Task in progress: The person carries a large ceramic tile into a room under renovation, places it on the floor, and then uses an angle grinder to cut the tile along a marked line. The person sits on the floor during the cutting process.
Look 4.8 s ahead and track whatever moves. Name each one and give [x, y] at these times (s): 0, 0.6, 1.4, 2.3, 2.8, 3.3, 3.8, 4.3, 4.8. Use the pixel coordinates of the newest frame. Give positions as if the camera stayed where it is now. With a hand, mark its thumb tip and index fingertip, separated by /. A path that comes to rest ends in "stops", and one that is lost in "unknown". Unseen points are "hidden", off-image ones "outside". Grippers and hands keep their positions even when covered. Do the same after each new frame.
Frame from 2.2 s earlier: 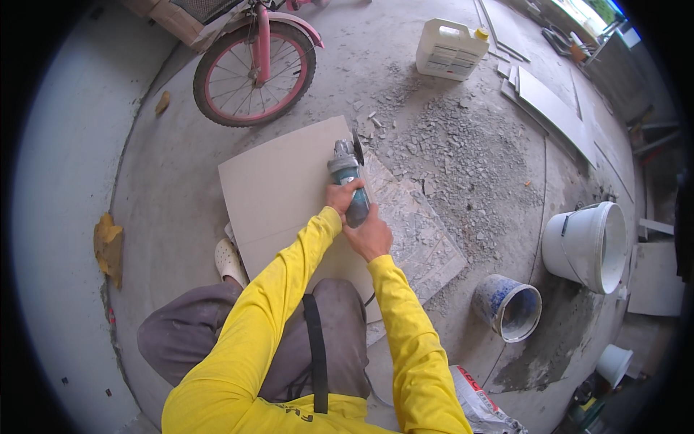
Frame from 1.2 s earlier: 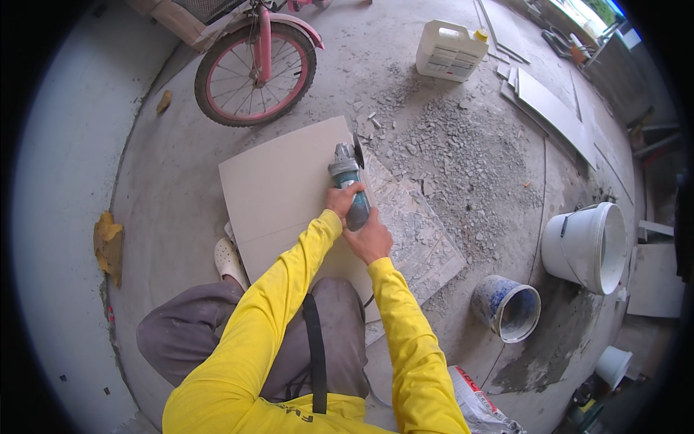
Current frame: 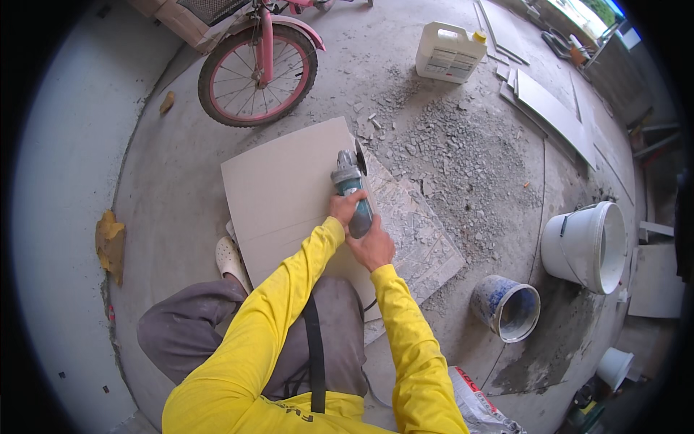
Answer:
teal angle grinder: [352, 192] [351, 187] [354, 196] [355, 199] [354, 198] [354, 196] [357, 207] [355, 199] [355, 198]
left hand: [364, 192]/[361, 196] [364, 187]/[360, 192] [366, 195]/[363, 200] [367, 199]/[364, 204] [367, 198]/[363, 202] [366, 196]/[362, 200] [369, 207]/[365, 209] [367, 200]/[363, 204] [366, 198]/[362, 203]
right hand: [348, 234]/[373, 224] [346, 229]/[371, 219] [349, 238]/[374, 228] [350, 242]/[375, 232] [350, 240]/[375, 231] [349, 238]/[374, 227] [350, 249]/[377, 239] [350, 242]/[376, 232] [348, 241]/[375, 231]

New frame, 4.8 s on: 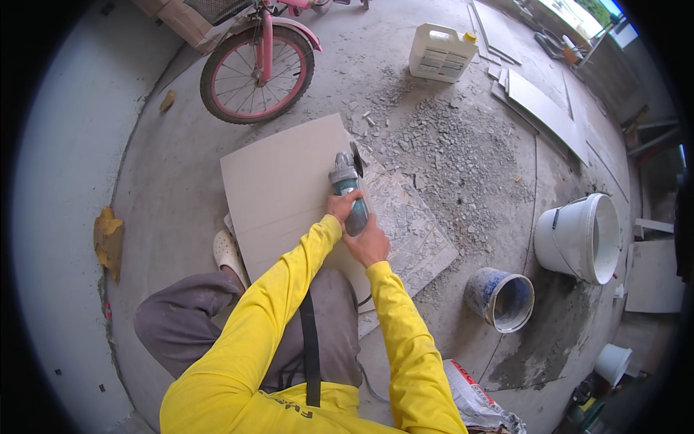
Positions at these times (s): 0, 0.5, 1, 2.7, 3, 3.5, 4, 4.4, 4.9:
teal angle grinder: [349, 191] [352, 201] [351, 197] [351, 199] [353, 205] [355, 211] [352, 200] [352, 203] [355, 213]
left hand: [360, 191]/[357, 196] [364, 202]/[361, 205] [363, 198]/[359, 201] [362, 201]/[358, 205] [365, 205]/[362, 209] [368, 211]/[364, 214] [364, 201]/[360, 205] [365, 204]/[362, 208] [368, 214]/[364, 217]
right hand: [343, 232]/[369, 222] [348, 242]/[373, 232] [346, 238]/[371, 229] [347, 243]/[372, 232] [349, 246]/[373, 236] [351, 251]/[375, 241] [347, 242]/[372, 232] [349, 245]/[373, 235] [349, 253]/[376, 243]

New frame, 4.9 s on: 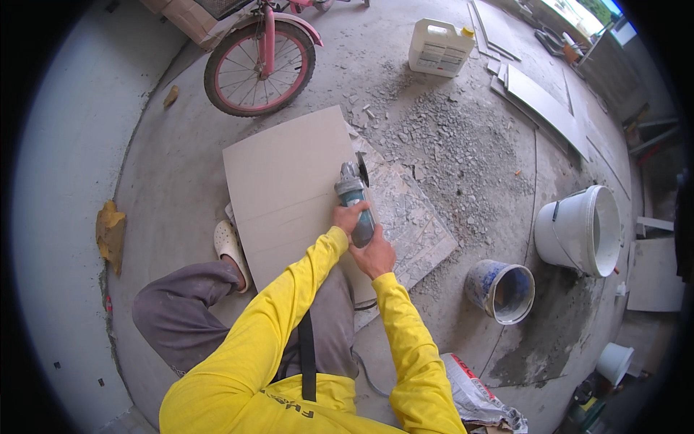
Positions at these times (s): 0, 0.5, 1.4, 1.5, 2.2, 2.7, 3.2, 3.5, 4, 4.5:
teal angle grinder: [355, 202] [353, 198] [355, 204] [355, 205] [353, 198] [334, 199] [305, 219] [305, 215] [351, 226] [439, 259]
left hand: [367, 203]/[364, 207] [365, 199]/[362, 202] [367, 205]/[363, 208] [367, 206]/[364, 209] [365, 199]/[361, 203] [343, 196]/[341, 195] [308, 207]/[310, 202] [306, 201]/[312, 201] [368, 233]/[368, 221] [454, 267]/[446, 259]
right hand: [348, 241]/[375, 232] [349, 239]/[374, 230] [351, 245]/[376, 235] [351, 246]/[376, 235] [350, 238]/[373, 229] [367, 249]/[395, 230] [366, 272]/[374, 270] [371, 271]/[380, 268] [349, 284]/[380, 255] [422, 305]/[452, 289]

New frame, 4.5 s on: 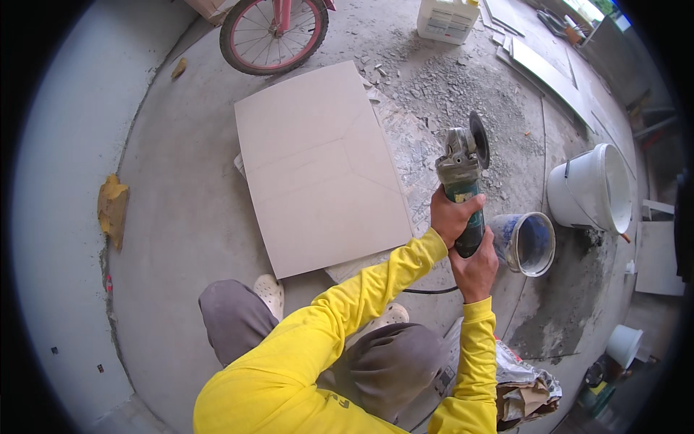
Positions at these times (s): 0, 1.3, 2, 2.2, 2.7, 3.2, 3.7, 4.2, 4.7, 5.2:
teal angle grinder: [463, 191] [427, 231] [433, 189] [408, 182] [372, 156] [370, 150] stops
left hand: [480, 196]/[470, 191] [445, 235]/[440, 223] [448, 194]/[440, 189] [423, 183]/[415, 179] [384, 156]/[379, 155] [381, 147]/[376, 149] stops
right hand: [448, 242]/[478, 225] [382, 420]/[399, 404] [421, 241]/[449, 228] [401, 230]/[426, 219] [372, 201]/[396, 186] [366, 189]/[388, 178] stops

